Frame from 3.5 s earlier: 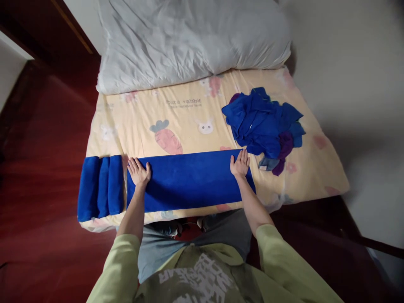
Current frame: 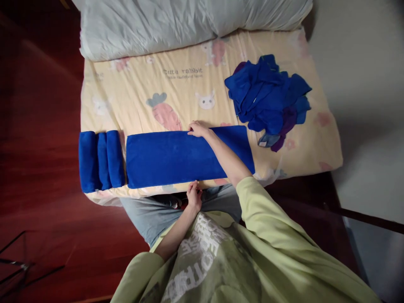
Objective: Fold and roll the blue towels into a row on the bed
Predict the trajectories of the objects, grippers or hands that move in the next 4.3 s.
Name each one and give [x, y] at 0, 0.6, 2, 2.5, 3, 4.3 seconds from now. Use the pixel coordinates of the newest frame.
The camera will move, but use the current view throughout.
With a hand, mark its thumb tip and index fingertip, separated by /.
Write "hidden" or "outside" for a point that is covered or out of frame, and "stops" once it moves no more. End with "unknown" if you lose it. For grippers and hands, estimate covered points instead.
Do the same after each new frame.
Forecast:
blue microfiber towel: [191, 157] [192, 155] [151, 119] [115, 80] [197, 160] [185, 153]
left hand: [197, 181]/[196, 184] [195, 176]/[194, 180] outside/[7, 92] unknown
right hand: [188, 134]/[189, 132] [185, 134]/[186, 130] [223, 50]/[224, 43] unknown

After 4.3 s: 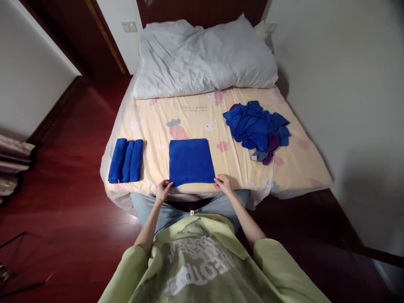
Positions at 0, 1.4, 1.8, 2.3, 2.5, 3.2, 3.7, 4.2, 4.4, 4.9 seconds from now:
blue microfiber towel: [191, 161] [191, 168] [191, 168] [191, 168] [192, 169] [190, 157] stops
left hand: [172, 182]/[170, 181] [167, 179]/[167, 177] [183, 154]/[178, 146] [176, 147]/[176, 143] [175, 147]/[175, 146] [172, 134]/[172, 133] [185, 140]/[183, 133] [188, 148]/[186, 140] [188, 152]/[186, 145] [181, 164]/[180, 155]

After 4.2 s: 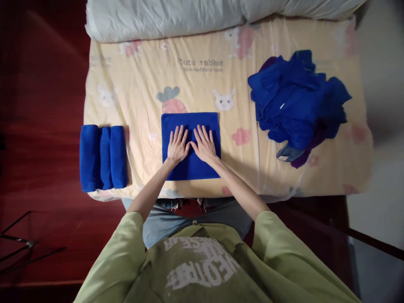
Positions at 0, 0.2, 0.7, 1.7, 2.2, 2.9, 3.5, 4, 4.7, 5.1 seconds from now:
left hand: [189, 141]/[187, 128] [189, 148]/[187, 134] [179, 165]/[178, 151] [167, 189]/[171, 180] [163, 192]/[169, 186] [163, 184]/[163, 181] [163, 182]/[162, 180] [163, 182]/[162, 181] [165, 187]/[170, 182] [166, 186]/[169, 178]
right hand: [192, 141]/[194, 127] [193, 148]/[194, 135] [203, 165]/[205, 150] [223, 185]/[212, 180] [224, 190]/[216, 186] [223, 178]/[221, 175] [222, 175]/[221, 173] [222, 175]/[221, 175] [222, 181]/[215, 177] [223, 183]/[216, 176]

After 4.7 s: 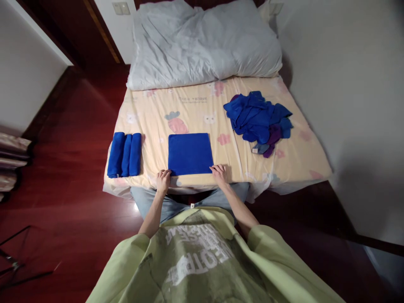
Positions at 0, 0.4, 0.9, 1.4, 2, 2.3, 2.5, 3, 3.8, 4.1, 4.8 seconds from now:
blue microfiber towel: [190, 154] [190, 154] [192, 160] [192, 160] [192, 159] [191, 159] [192, 159] [191, 158] [191, 157] [192, 164] [192, 162]
left hand: [170, 176]/[173, 173] [170, 176]/[173, 170] [166, 183]/[171, 178] [168, 180]/[170, 177] [168, 172]/[168, 172] [168, 171]/[168, 170] [168, 170]/[168, 170] [168, 172]/[168, 172] [170, 175]/[174, 170] [168, 182]/[173, 177] [169, 175]/[169, 174]
right hand: [214, 171]/[209, 168] [214, 173]/[209, 167] [217, 180]/[211, 177] [216, 178]/[213, 176] [214, 172]/[215, 174] [214, 170]/[214, 173] [214, 170]/[214, 173] [214, 170]/[214, 172] [214, 175]/[209, 168] [216, 181]/[210, 176] [214, 174]/[215, 177]

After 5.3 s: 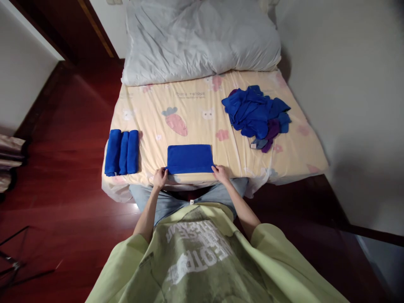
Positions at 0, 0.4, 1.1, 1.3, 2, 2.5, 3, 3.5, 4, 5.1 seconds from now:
left hand: [167, 170]/[167, 170] [167, 169]/[166, 168] [168, 170]/[167, 169] [168, 170]/[167, 168] [170, 175]/[172, 168] [168, 181]/[173, 175] [167, 177]/[169, 172] [167, 172]/[166, 168] [167, 169]/[167, 166] [169, 174]/[172, 166]
right hand: [212, 167]/[214, 173] [212, 167]/[214, 173] [211, 167]/[213, 172] [212, 167]/[214, 170] [212, 172]/[208, 166] [215, 177]/[208, 172] [214, 173]/[210, 169] [213, 167]/[212, 164] [211, 165]/[211, 163] [213, 170]/[208, 165]

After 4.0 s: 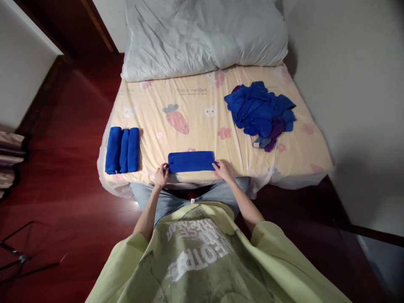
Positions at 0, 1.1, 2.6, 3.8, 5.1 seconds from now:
blue microfiber towel: [191, 162] [191, 160] [191, 162] [191, 160] [169, 178]
left hand: [168, 168]/[168, 164] [169, 172]/[173, 165] [167, 163]/[168, 160] [169, 165]/[172, 158] [159, 202]/[158, 194]

